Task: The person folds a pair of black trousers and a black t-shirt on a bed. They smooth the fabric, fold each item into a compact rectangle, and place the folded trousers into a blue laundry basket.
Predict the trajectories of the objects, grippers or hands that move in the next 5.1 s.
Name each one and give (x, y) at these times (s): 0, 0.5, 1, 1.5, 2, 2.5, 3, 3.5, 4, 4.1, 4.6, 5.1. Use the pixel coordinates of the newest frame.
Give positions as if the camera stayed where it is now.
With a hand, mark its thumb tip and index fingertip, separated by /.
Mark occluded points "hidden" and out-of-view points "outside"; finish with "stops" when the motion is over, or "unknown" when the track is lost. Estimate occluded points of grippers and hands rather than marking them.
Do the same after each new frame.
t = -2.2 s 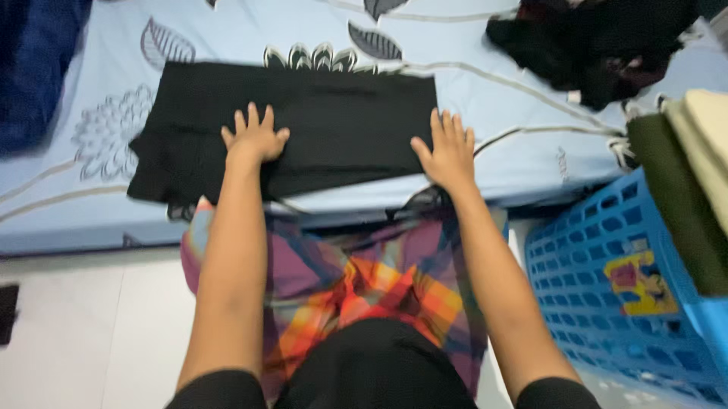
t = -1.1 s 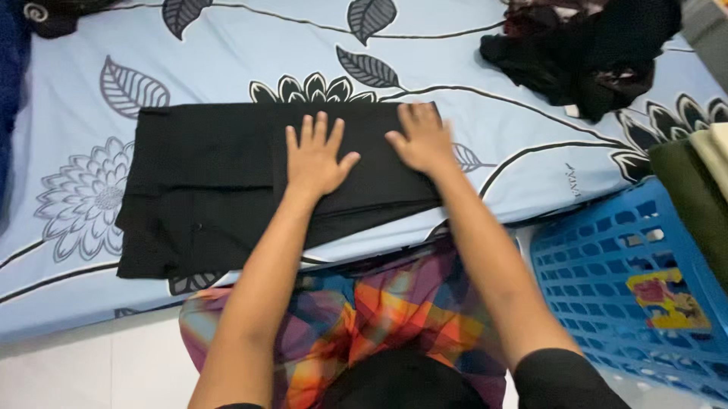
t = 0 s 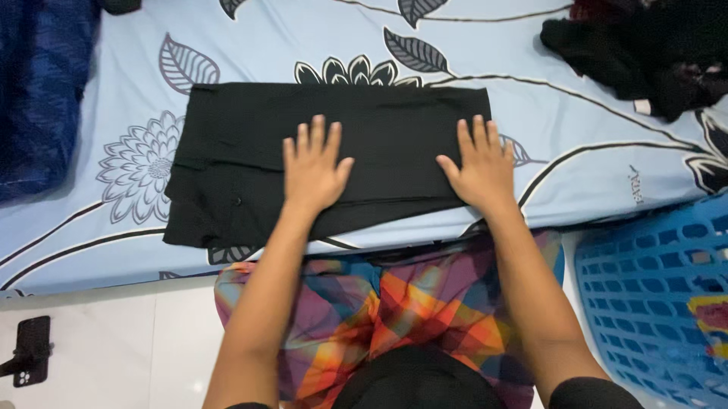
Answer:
black trousers: (336, 157) (336, 157) (336, 157) (336, 157) (303, 175) (311, 176) (330, 174) (282, 177) (262, 179) (266, 180) (276, 172) (258, 179)
left hand: (349, 162)/(334, 125) (376, 165)/(370, 130) (368, 178)/(362, 141) (340, 205)/(319, 167) (346, 225)/(315, 170) (368, 253)/(334, 177) (427, 242)/(382, 177) (417, 252)/(387, 201) (370, 302)/(364, 261) (323, 306)/(330, 281) (225, 235)/(225, 227) (218, 266)/(204, 249)
right hand: (441, 161)/(464, 124) (417, 155)/(434, 116) (441, 171)/(467, 134) (492, 192)/(536, 170) (482, 183)/(504, 163) (485, 183)/(498, 173) (545, 99)/(563, 62) (233, 207)/(210, 195) (267, 226)/(235, 191) (277, 231)/(246, 195) (261, 217)/(239, 195) (217, 192)/(194, 174)

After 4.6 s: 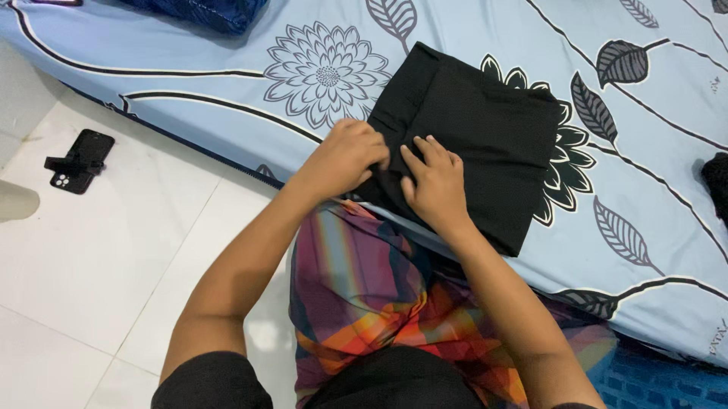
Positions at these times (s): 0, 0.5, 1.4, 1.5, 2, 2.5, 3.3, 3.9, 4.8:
black trousers: (461, 150) (446, 146) (437, 152) (437, 150) (442, 153) (442, 153) (431, 158) (484, 182) (466, 179)
left hand: (370, 174)/(377, 167) (349, 197)/(352, 175) (449, 113)/(446, 108) (445, 119)/(445, 106) (412, 116)/(416, 80) (403, 111)/(409, 74) (361, 165)/(351, 128) (450, 138)/(432, 112) (521, 107)/(508, 103)
right hand: (407, 178)/(405, 147) (409, 135)/(404, 107) (481, 118)/(477, 107) (483, 115)/(481, 104) (522, 94)/(520, 92) (426, 204)/(445, 160) (479, 228)/(503, 201) (560, 265)/(579, 245) (563, 261)/(571, 266)

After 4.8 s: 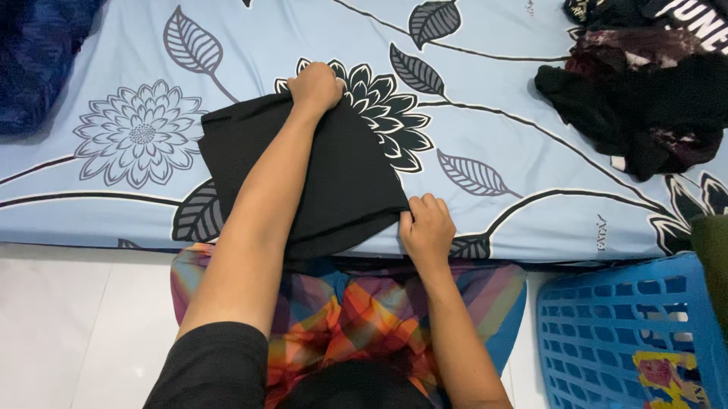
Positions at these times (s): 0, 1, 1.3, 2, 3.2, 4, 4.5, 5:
black trousers: (309, 170) (314, 174) (314, 171) (310, 173) (295, 187) (303, 186) (322, 156) (292, 20)
left hand: (339, 84)/(331, 85) (339, 74)/(321, 85) (351, 76)/(324, 69) (354, 95)/(345, 71) (300, 138)/(278, 111) (238, 161)/(178, 121) (245, 119)/(244, 112) (273, 28)/(264, 11)
right hand: (406, 212)/(414, 213) (426, 201)/(425, 207) (425, 201)/(424, 208) (409, 206)/(417, 213) (292, 123)/(286, 92) (335, 124)/(349, 96) (364, 96)/(372, 91) (458, 98)/(457, 74)

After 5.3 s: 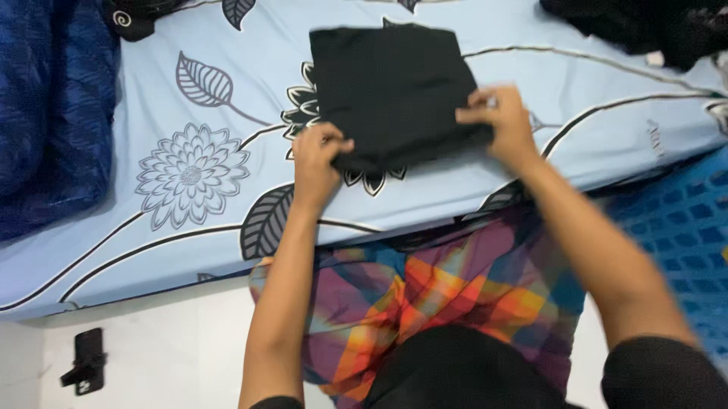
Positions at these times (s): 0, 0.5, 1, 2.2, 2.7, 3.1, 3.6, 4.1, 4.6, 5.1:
black trousers: (395, 98) (407, 124) (411, 129) (411, 129) (411, 129) (407, 134) stops
left hand: (344, 149)/(347, 146) (356, 210)/(361, 185) (384, 108)/(375, 81) (403, 88)/(384, 60) (353, 106)/(332, 77) (333, 68)/(328, 64) (300, 89)/(306, 66) (299, 92)/(295, 58) (326, 109)/(329, 96) (337, 121)/(333, 101)
right hand: (477, 132)/(463, 115) (499, 181)/(486, 167) (410, 129)/(400, 101) (411, 88)/(415, 58) (438, 145)/(441, 107) (435, 175)/(433, 136) stops

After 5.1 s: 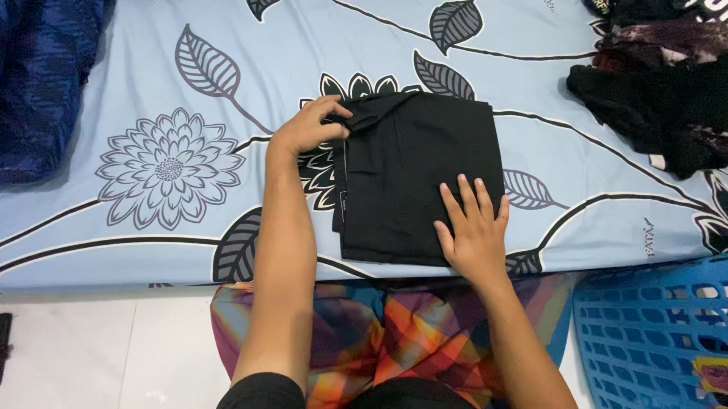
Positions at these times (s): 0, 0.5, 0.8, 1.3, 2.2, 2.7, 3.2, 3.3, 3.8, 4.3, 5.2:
black trousers: (419, 178) (419, 179) (418, 179) (416, 177) (416, 175) (421, 176) (438, 177) (439, 177) (431, 175) (428, 175) (426, 177)
left hand: (350, 140)/(350, 117) (350, 93)/(341, 104) (344, 99)/(343, 105) (335, 102)/(332, 92) (335, 108)/(362, 91) (342, 110)/(364, 110) (370, 129)/(381, 110) (369, 128)/(381, 115) (362, 136)/(366, 116) (337, 103)/(342, 86) (353, 101)/(351, 96)
right hand: (437, 224)/(444, 186) (437, 225)/(443, 187) (437, 225)/(443, 187) (392, 149)/(417, 108) (408, 114)/(424, 95) (403, 113)/(414, 100) (400, 103)/(409, 101) (402, 104)/(409, 101) (419, 115)/(415, 110) (366, 121)/(365, 97) (369, 112)/(378, 97)

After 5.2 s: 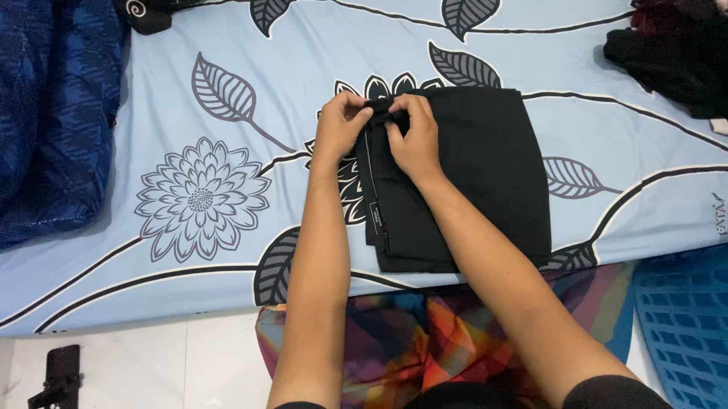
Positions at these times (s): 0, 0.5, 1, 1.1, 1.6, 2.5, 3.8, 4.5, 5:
left hand: (369, 109)/(367, 104) (367, 108)/(376, 99) (353, 95)/(356, 91) (357, 100)/(356, 90) (364, 109)/(359, 92) (374, 115)/(360, 102) (442, 226)/(410, 188) (439, 129)/(416, 92) (399, 118)/(372, 88)
right hand: (388, 121)/(395, 105) (396, 110)/(402, 110) (389, 126)/(379, 108) (385, 131)/(374, 111) (429, 107)/(430, 86) (531, 130)/(541, 119) (481, 234)/(486, 195) (450, 143)/(461, 105) (455, 136)/(469, 99)

